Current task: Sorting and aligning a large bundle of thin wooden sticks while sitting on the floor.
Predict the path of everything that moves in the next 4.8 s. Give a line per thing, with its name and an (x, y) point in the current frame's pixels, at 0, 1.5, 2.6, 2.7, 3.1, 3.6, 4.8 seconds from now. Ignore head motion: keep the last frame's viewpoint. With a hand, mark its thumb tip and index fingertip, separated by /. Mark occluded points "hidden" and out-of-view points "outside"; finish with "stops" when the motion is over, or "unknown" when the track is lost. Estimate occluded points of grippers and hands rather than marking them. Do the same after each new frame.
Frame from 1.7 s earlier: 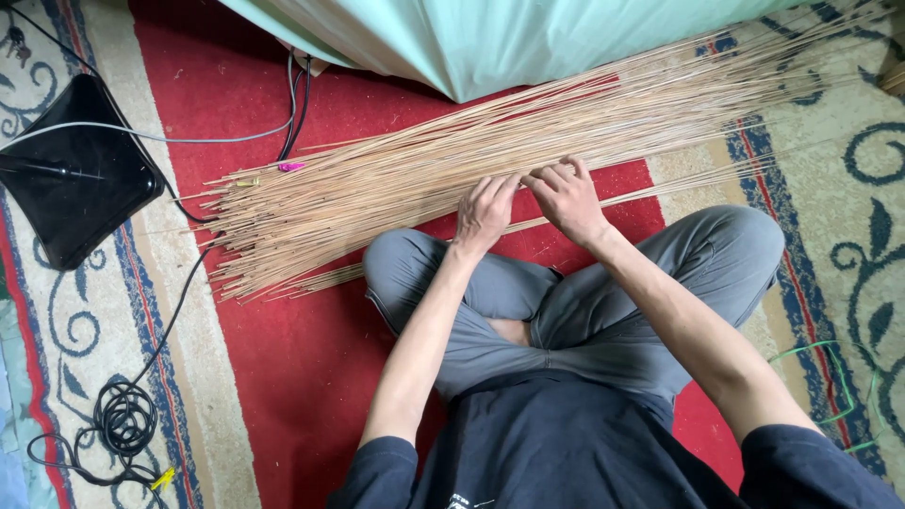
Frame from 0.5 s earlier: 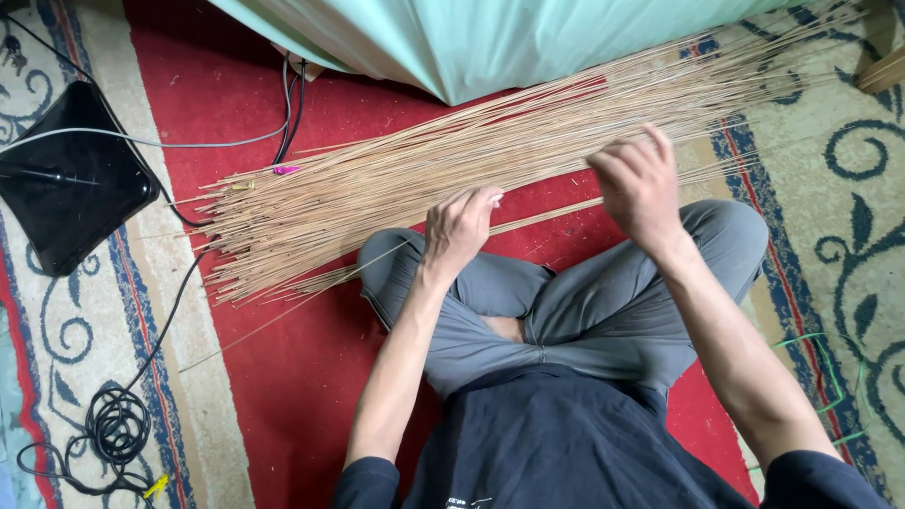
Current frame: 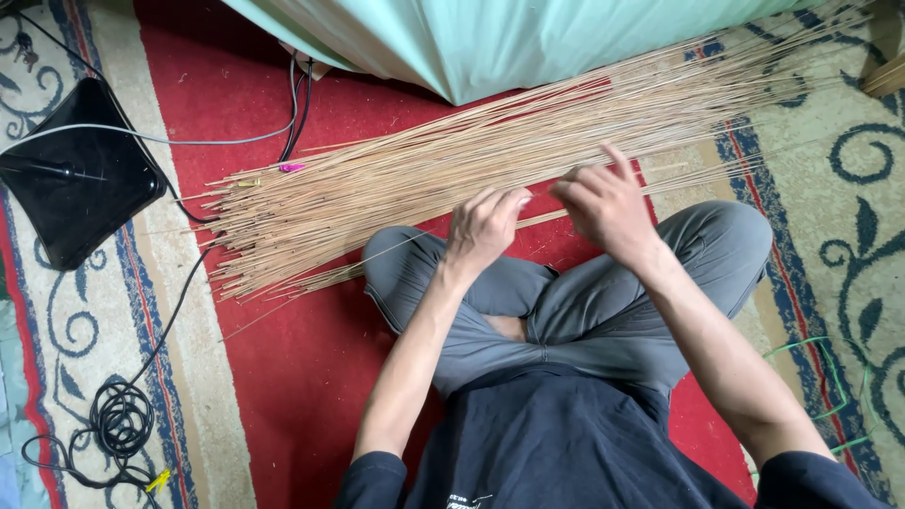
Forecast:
thin wooden stick: (544, 191) (600, 167) (593, 160) (595, 171) (601, 185) (595, 171) (584, 169)
left hand: (520, 199)/(528, 193) (489, 182)/(496, 179) (485, 186)/(494, 182) (502, 188)/(511, 184) (505, 195)/(512, 192) (472, 199)/(480, 195) (483, 203)/(489, 199)
right hand: (561, 188)/(559, 191) (579, 169)/(576, 169) (556, 166)/(553, 167) (532, 180)/(526, 184) (523, 190)/(523, 192) (551, 181)/(551, 183) (552, 184)/(545, 185)

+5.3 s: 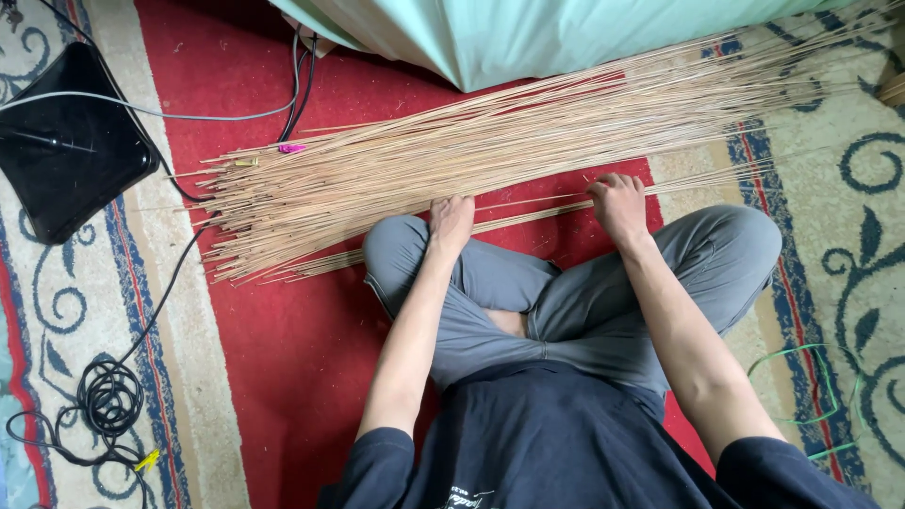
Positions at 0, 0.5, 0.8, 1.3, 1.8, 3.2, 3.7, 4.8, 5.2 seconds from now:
left hand: (464, 210)/(470, 209) (467, 222)/(473, 223) (487, 221)/(490, 219) (482, 174)/(484, 171) (481, 174)/(485, 163) (493, 225)/(498, 219) (492, 224)/(494, 224) (490, 225)/(490, 218) (501, 228)/(499, 213)
right hand: (590, 192)/(587, 191) (574, 209)/(567, 211) (576, 208)/(569, 211) (578, 217)/(572, 213) (576, 214)/(570, 211) (575, 218)/(573, 221) (572, 215)/(571, 221) stops

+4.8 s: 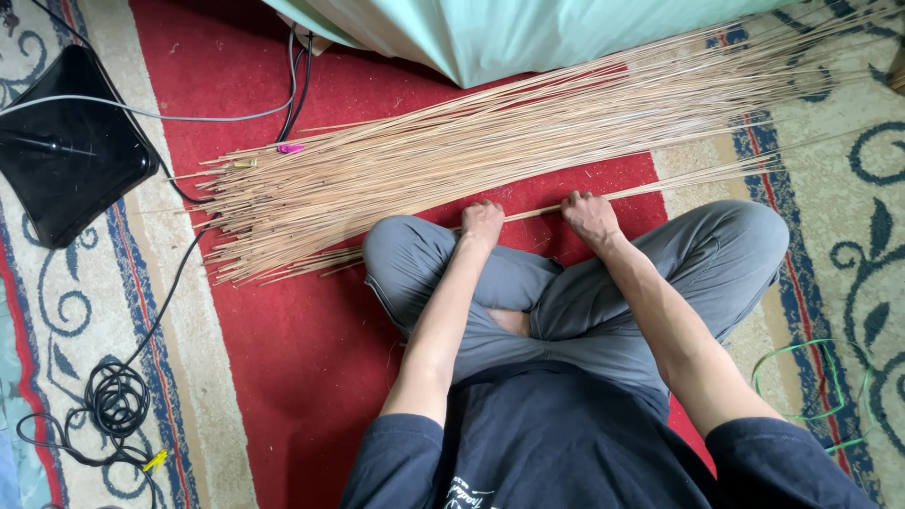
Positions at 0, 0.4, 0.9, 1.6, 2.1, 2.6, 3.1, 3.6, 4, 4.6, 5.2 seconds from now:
thin wooden stick: hidden hidden hidden hidden hidden (546, 175) (535, 182) (539, 184) (541, 190) (536, 190) (545, 201)
left hand: (492, 217)/(492, 210) (502, 220)/(501, 205) (498, 215)/(500, 194) (488, 221)/(489, 189) (488, 214)/(487, 180) (500, 196)/(519, 187) (521, 183)/(532, 178) (517, 184)/(524, 181) (520, 194)/(527, 188) (493, 206)/(503, 202) (519, 209)/(528, 204)
right hand: (576, 208)/(574, 210) (574, 207)/(570, 209) (547, 204)/(550, 177) (546, 197)/(552, 170) (544, 198)/(554, 164) (582, 175)/(578, 170) (543, 178)/(539, 181) (550, 179)/(555, 175) (569, 188)/(571, 188) (606, 171)/(606, 163) (577, 193)/(569, 195)

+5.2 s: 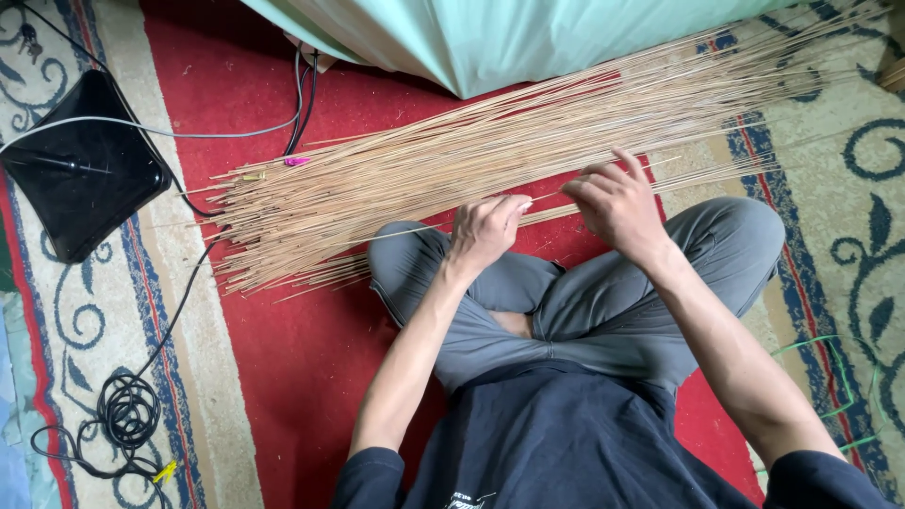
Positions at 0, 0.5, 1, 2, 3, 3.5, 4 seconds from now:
thin wooden stick: (544, 197) (545, 194) (565, 190) (594, 174) (610, 181) (614, 164) (620, 166)
left hand: (520, 206)/(528, 201) (520, 205)/(529, 203) (507, 205)/(517, 200) (499, 189)/(508, 185) (510, 195)/(519, 191) stops
right hand: (576, 188)/(568, 190) (546, 196)/(541, 200) (563, 193)/(557, 195) (574, 179)/(569, 180) (538, 189)/(528, 192) (556, 178)/(542, 181) (574, 181)/(562, 185)

